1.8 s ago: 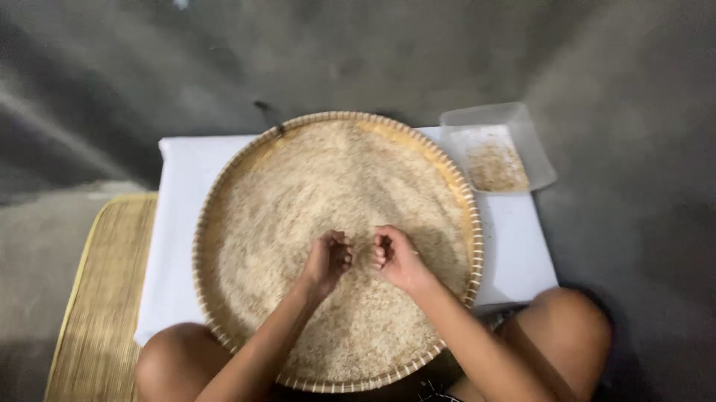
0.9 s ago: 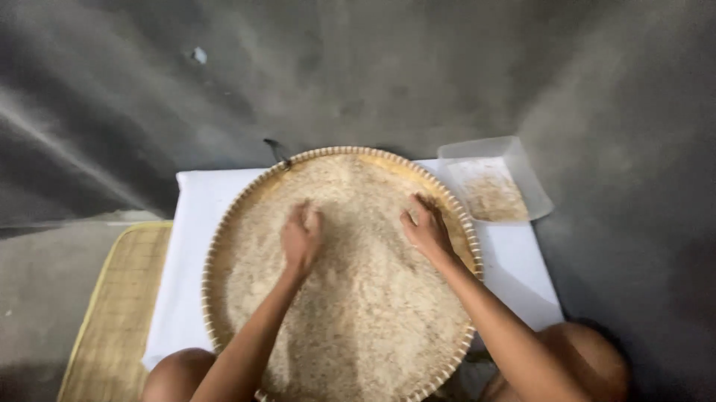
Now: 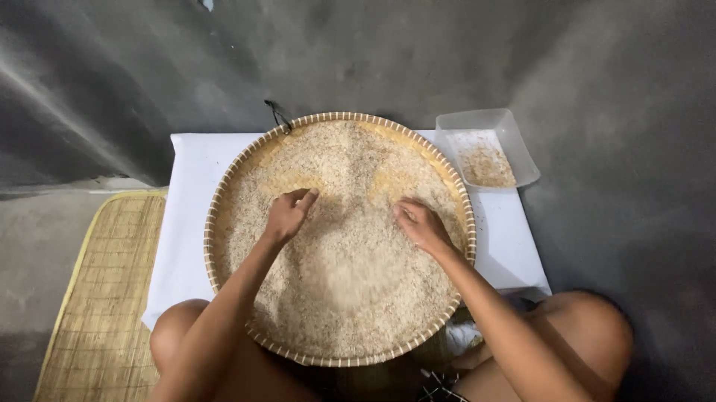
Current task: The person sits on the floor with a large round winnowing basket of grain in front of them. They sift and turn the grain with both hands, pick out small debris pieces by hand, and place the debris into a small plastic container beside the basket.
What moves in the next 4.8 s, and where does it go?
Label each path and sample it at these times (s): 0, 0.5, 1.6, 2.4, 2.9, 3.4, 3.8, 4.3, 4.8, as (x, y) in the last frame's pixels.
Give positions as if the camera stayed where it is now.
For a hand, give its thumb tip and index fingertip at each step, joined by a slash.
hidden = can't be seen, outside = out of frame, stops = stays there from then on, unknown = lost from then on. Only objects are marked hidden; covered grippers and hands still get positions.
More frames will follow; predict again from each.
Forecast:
left hand: (317, 191)/(315, 195) (353, 273)/(349, 248) (336, 248)/(334, 211) (347, 329)/(349, 261) (320, 268)/(320, 221) (357, 332)/(321, 272) (365, 298)/(335, 257) (317, 238)/(309, 209) (367, 310)/(353, 257)
right hand: (396, 211)/(394, 205) (371, 267)/(375, 244) (381, 248)/(369, 210) (367, 326)/(354, 262) (381, 268)/(372, 230) (384, 337)/(386, 276) (359, 295)/(361, 250) (374, 242)/(373, 212) (366, 313)/(369, 257)

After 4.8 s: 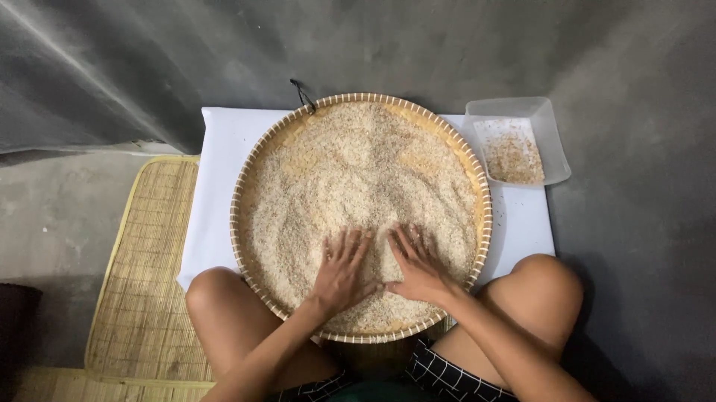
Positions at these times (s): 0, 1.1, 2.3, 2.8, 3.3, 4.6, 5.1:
left hand: (383, 281)/(372, 231) (349, 239)/(348, 218) (348, 220)/(352, 194) (354, 277)/(367, 220) (320, 258)/(303, 210) (342, 217)/(361, 189) (361, 214)/(372, 203)
right hand: (383, 283)/(387, 232) (406, 232)/(406, 210) (373, 215)/(370, 197) (382, 250)/(368, 228) (413, 255)/(423, 211) (418, 216)/(395, 182) (398, 237)/(393, 232)

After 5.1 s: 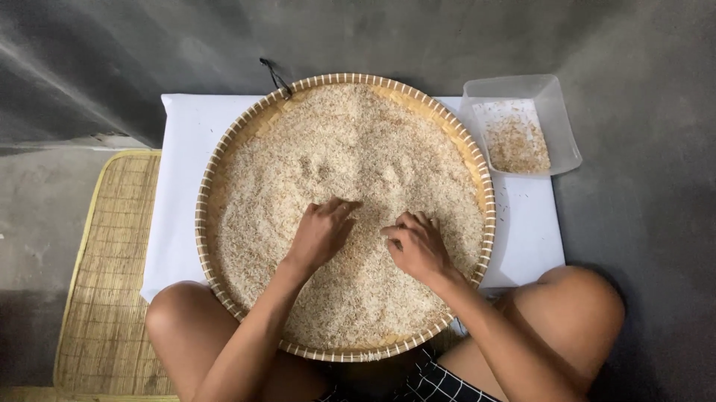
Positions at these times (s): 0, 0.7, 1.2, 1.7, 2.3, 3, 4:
left hand: (349, 218)/(360, 206) (354, 227)/(361, 227) (364, 232)/(362, 233) (339, 217)/(345, 223) (346, 243)/(347, 244) (353, 231)/(354, 225) (352, 242)/(354, 243)
right hand: (390, 241)/(385, 235) (401, 218)/(397, 212) (391, 226)/(382, 221) (372, 240)/(371, 238) (385, 223)/(379, 218) (385, 231)/(376, 226) (369, 245)/(366, 242)

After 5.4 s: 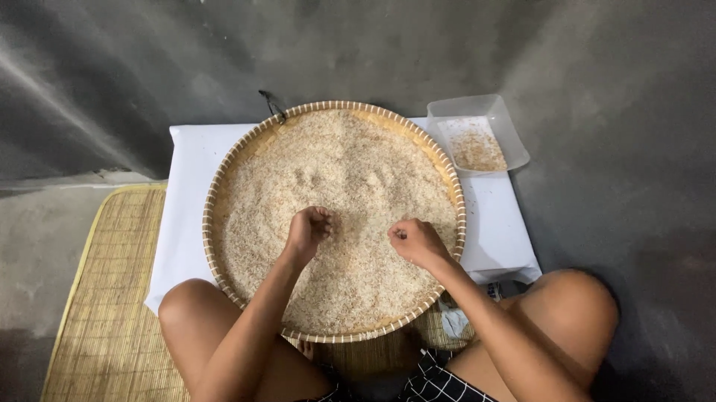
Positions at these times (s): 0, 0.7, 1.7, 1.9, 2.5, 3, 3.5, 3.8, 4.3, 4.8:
left hand: (323, 214)/(330, 212) (338, 229)/(341, 230) (352, 233)/(347, 230) (355, 231)/(349, 229) (333, 245)/(333, 246) (330, 257)/(330, 258) (339, 236)/(336, 236) (341, 246)/(341, 247) (328, 220)/(334, 220) (337, 226)/(337, 225)
right hand: (392, 239)/(388, 242) (385, 242)/(381, 236) (381, 236)/(375, 233) (381, 237)/(373, 233) (373, 240)/(366, 236) (369, 240)/(359, 238) (367, 237)/(360, 235) (364, 231)/(357, 228) (358, 223)/(354, 220) (367, 221)/(362, 217)

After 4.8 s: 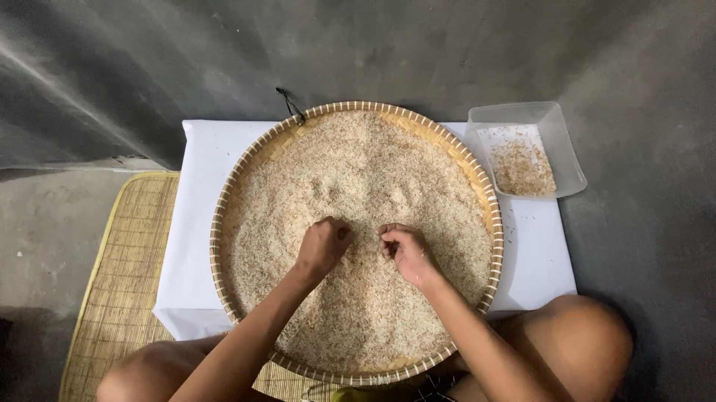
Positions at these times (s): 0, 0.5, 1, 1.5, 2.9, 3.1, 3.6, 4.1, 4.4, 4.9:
left hand: (350, 238)/(351, 235) (339, 246)/(341, 246) (354, 250)/(350, 249) (348, 240)/(346, 243) (355, 255)/(356, 254) (354, 256)/(356, 256) (332, 251)/(329, 256) (342, 240)/(337, 244) (346, 246)/(350, 247) (358, 254)/(358, 254)
right hand: (384, 235)/(379, 229) (380, 243)/(373, 238) (375, 247)/(368, 242) (365, 254)/(364, 254) (387, 238)/(384, 229) (386, 236)/(381, 230) (380, 243)/(374, 237) (383, 245)/(375, 241) (385, 262)/(378, 255) (380, 252)/(377, 244)

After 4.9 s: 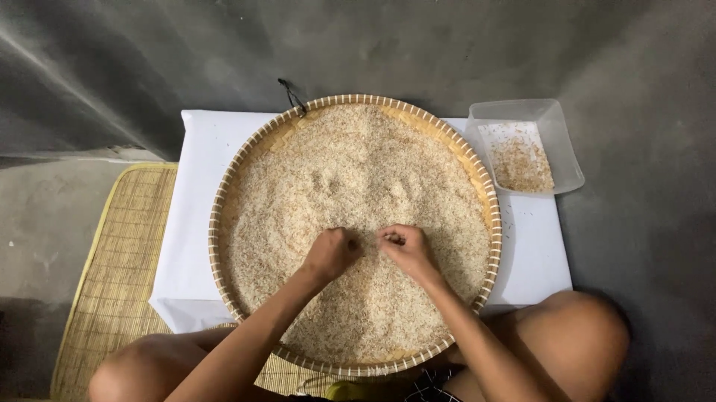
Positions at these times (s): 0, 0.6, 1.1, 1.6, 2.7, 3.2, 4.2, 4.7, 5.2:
left hand: (357, 250)/(357, 250) (357, 240)/(356, 237) (345, 223)/(353, 225) (359, 243)/(361, 241) (348, 255)/(350, 257) (363, 222)/(369, 226) (366, 216)/(371, 221) (372, 216)/(378, 217) (369, 212)/(370, 215)
right hand: (380, 249)/(377, 240) (390, 228)/(387, 227) (370, 250)/(365, 243) (381, 228)/(379, 225) (390, 231)/(384, 227) (384, 259)/(381, 261) (394, 241)/(396, 235) (410, 226)/(408, 221) (386, 247)/(387, 241)

